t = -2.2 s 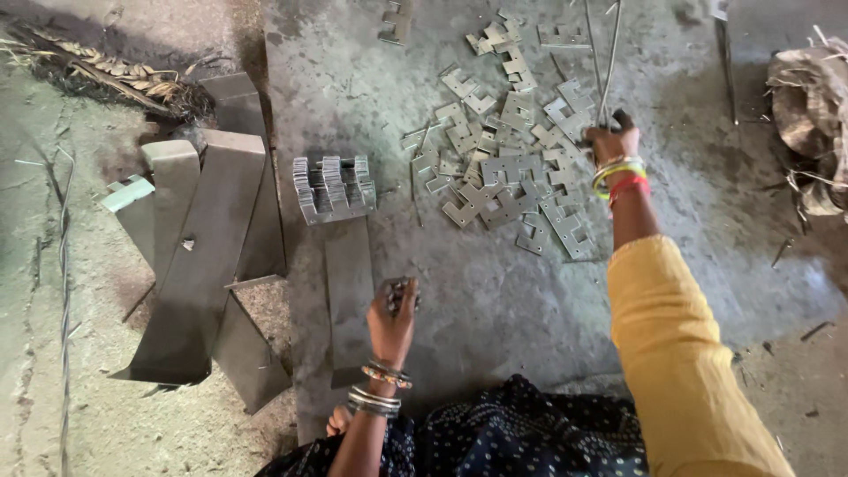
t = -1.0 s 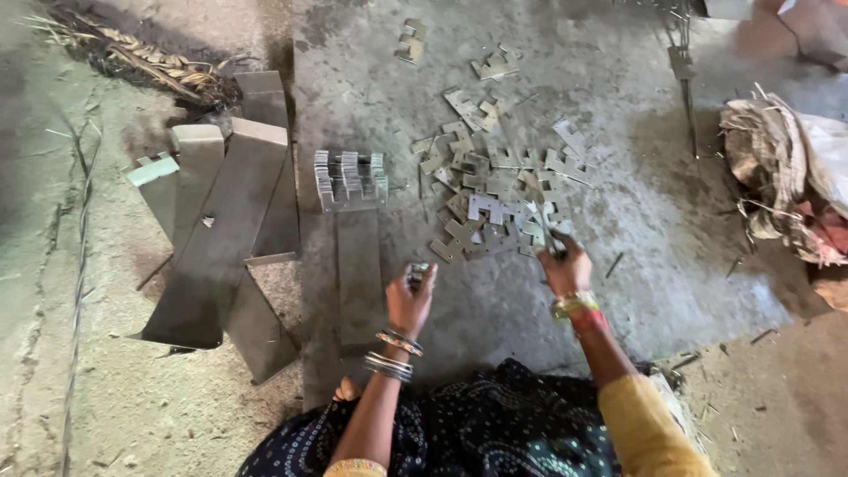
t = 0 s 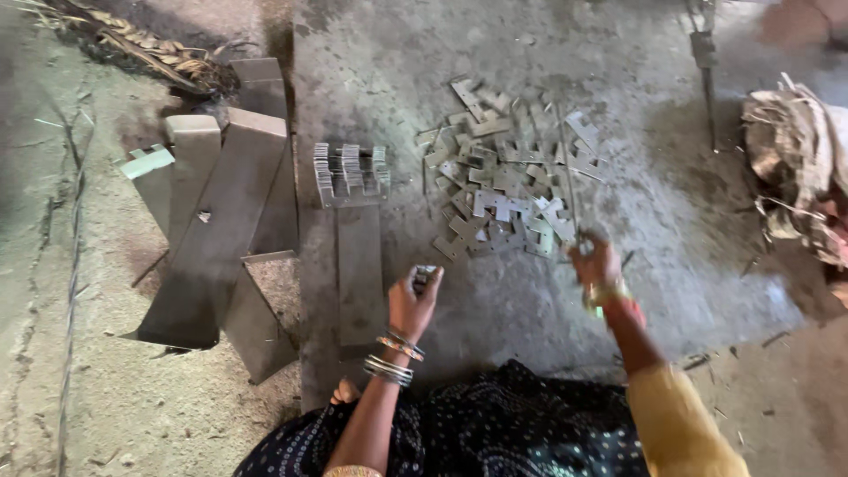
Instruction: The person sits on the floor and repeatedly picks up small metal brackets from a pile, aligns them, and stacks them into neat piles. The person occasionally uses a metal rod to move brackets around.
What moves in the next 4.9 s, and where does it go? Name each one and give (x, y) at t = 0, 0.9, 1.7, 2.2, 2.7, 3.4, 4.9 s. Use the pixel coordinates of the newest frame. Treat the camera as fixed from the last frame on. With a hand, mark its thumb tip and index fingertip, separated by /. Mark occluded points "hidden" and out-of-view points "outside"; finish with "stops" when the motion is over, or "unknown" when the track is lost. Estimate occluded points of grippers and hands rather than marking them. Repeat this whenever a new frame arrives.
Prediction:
V-shaped hooked metal rod: (568, 179) (510, 162) (478, 204) (580, 269) (657, 194) (601, 255) (701, 302)
pile of loose E-shaped metal brackets: (506, 172) (508, 187) (514, 211) (538, 227) (548, 218) (549, 240) (536, 236)
left hand: (440, 270)/(434, 275) (442, 268)/(435, 273) (442, 268)/(434, 270) (446, 271)/(439, 275) (449, 273)/(441, 276) (453, 274)/(444, 276) (446, 287)/(439, 289)
right hand: (570, 249)/(580, 233) (521, 237)/(528, 216) (546, 284)/(546, 258) (660, 348)/(655, 326) (656, 267)/(678, 258) (641, 362)/(647, 328) (587, 306)/(577, 280)

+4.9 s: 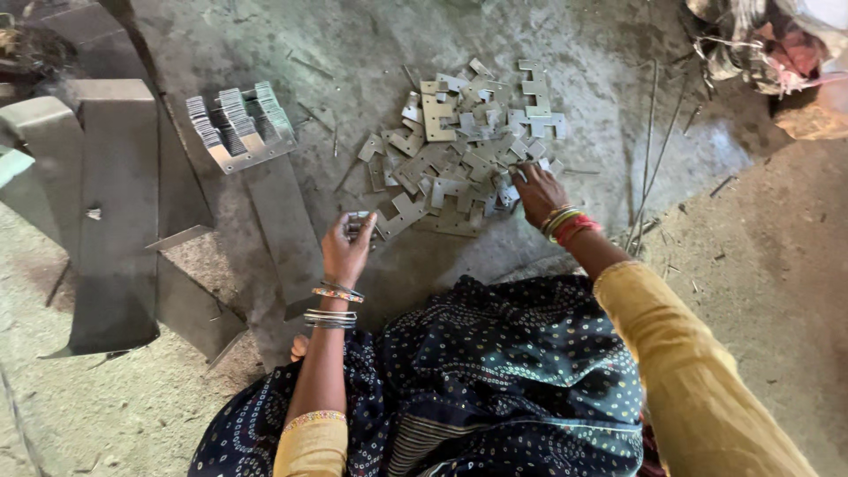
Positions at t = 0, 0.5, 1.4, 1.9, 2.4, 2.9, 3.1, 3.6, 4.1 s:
small stack of E-shaped metal brackets: (358, 225) (359, 231) (374, 231) (379, 233) (362, 224) (358, 233) (355, 229) (354, 230) (362, 231)
left hand: (372, 215)/(368, 218) (371, 214)/(378, 217) (377, 224)/(373, 211) (380, 225)/(364, 204) (342, 209)/(344, 198) (328, 208)/(367, 207) (325, 208)/(362, 200) (314, 210)/(359, 202) (320, 210)/(353, 203)
right hand: (529, 199)/(515, 175) (504, 185)/(489, 173) (459, 216)/(457, 191) (439, 217)/(425, 188) (445, 230)/(435, 220) (433, 225)/(427, 206) (446, 198)/(449, 193) (437, 174)/(411, 155) (419, 184)/(402, 162)

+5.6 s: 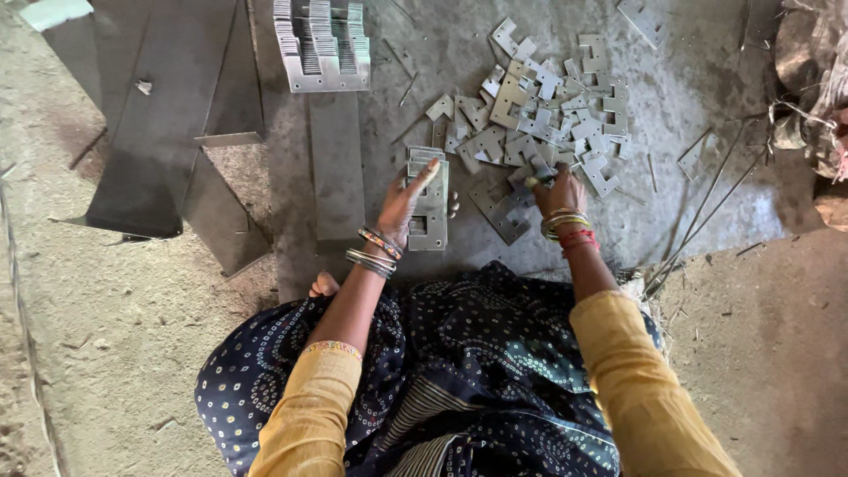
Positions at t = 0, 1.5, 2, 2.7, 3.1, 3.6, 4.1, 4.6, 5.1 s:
left hand: (432, 166)/(437, 170) (402, 155)/(440, 169) (404, 155)/(413, 151) (411, 158)/(432, 168) (406, 159)/(419, 156) (411, 176)/(418, 169) (422, 165)/(422, 160) (408, 161)/(414, 155) (410, 164)/(413, 147)
right hand: (528, 182)/(556, 168) (495, 210)/(496, 188) (521, 172)/(535, 140) (511, 198)/(533, 179) (491, 199)/(503, 182) (535, 148)/(535, 115) (517, 180)/(521, 169) (485, 203)/(511, 200) (485, 198)/(483, 176)

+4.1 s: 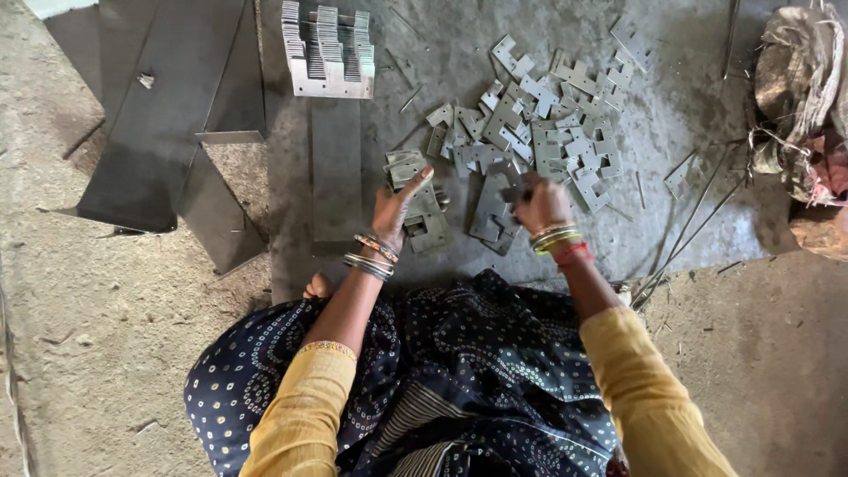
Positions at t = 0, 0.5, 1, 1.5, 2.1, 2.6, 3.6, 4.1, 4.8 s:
left hand: (427, 174)/(425, 169) (412, 169)/(415, 163) (411, 172)/(413, 156) (404, 163)/(412, 163) (390, 158)/(427, 163) (389, 166)/(391, 149) (430, 180)/(421, 171) (408, 174)/(420, 168) (401, 167)/(405, 166)
right hand: (514, 193)/(518, 183) (481, 214)/(506, 212) (485, 209)/(482, 187) (465, 206)/(466, 181) (502, 205)/(494, 192) (507, 202)/(528, 195) (502, 213)/(514, 206) (493, 176)/(500, 144) (493, 187)/(515, 181)

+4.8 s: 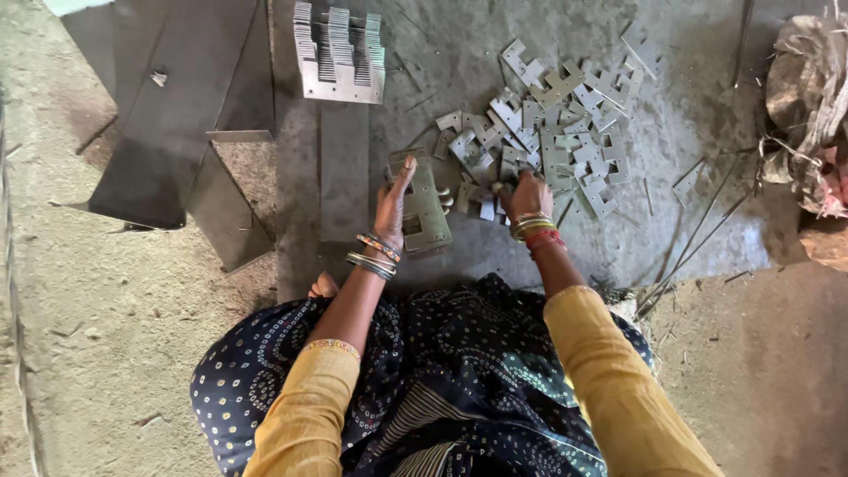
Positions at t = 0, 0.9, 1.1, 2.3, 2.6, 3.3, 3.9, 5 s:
small stack of E-shaped metal brackets: (421, 203) (419, 206) (420, 205) (422, 204) (422, 205) (417, 203) (419, 203) (406, 194)
left hand: (409, 168)/(412, 166) (411, 168)/(417, 162) (415, 168)/(425, 173) (414, 184)/(424, 175) (418, 183)/(428, 177) (404, 174)/(419, 160) (416, 178)/(424, 172) (415, 167)/(408, 163)
right hand: (499, 189)/(521, 183) (502, 208)/(503, 196) (508, 194)/(506, 188) (512, 144)/(520, 111) (512, 164)/(514, 124) (516, 159)/(534, 149) (458, 196)/(479, 176) (441, 216)/(448, 202)

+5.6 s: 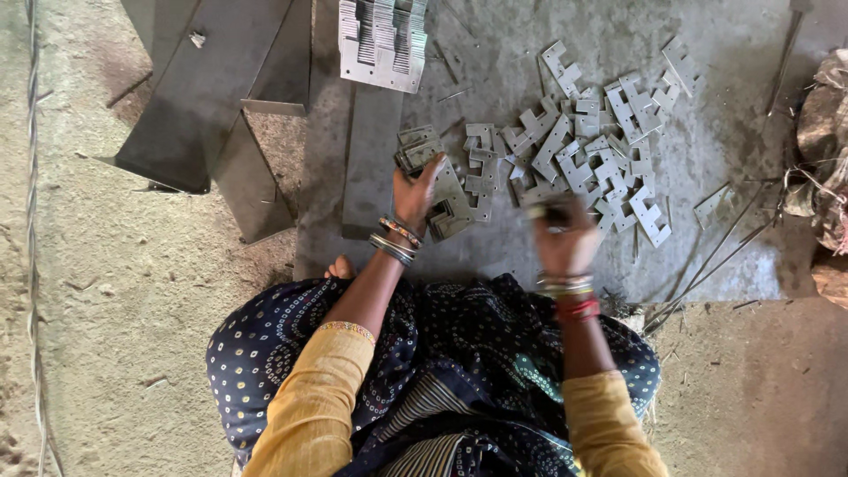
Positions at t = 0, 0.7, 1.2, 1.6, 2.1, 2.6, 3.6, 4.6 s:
small stack of E-shaped metal brackets: (435, 183) (436, 181) (437, 183) (438, 190) (438, 187) (440, 193) (484, 219) (468, 203)
left hand: (443, 157)/(431, 153) (445, 159)/(439, 153) (445, 159)/(438, 153) (442, 157)/(437, 148) (436, 164)/(436, 155) (447, 164)/(448, 160) (485, 248)/(462, 203) (436, 158)/(437, 154)
right hand: (537, 205)/(549, 200) (462, 214)/(473, 202) (536, 197)/(554, 174) (481, 185)/(505, 172) (519, 194)/(522, 173) (482, 189)/(510, 174) (468, 236)/(514, 184) (461, 227)/(505, 178)

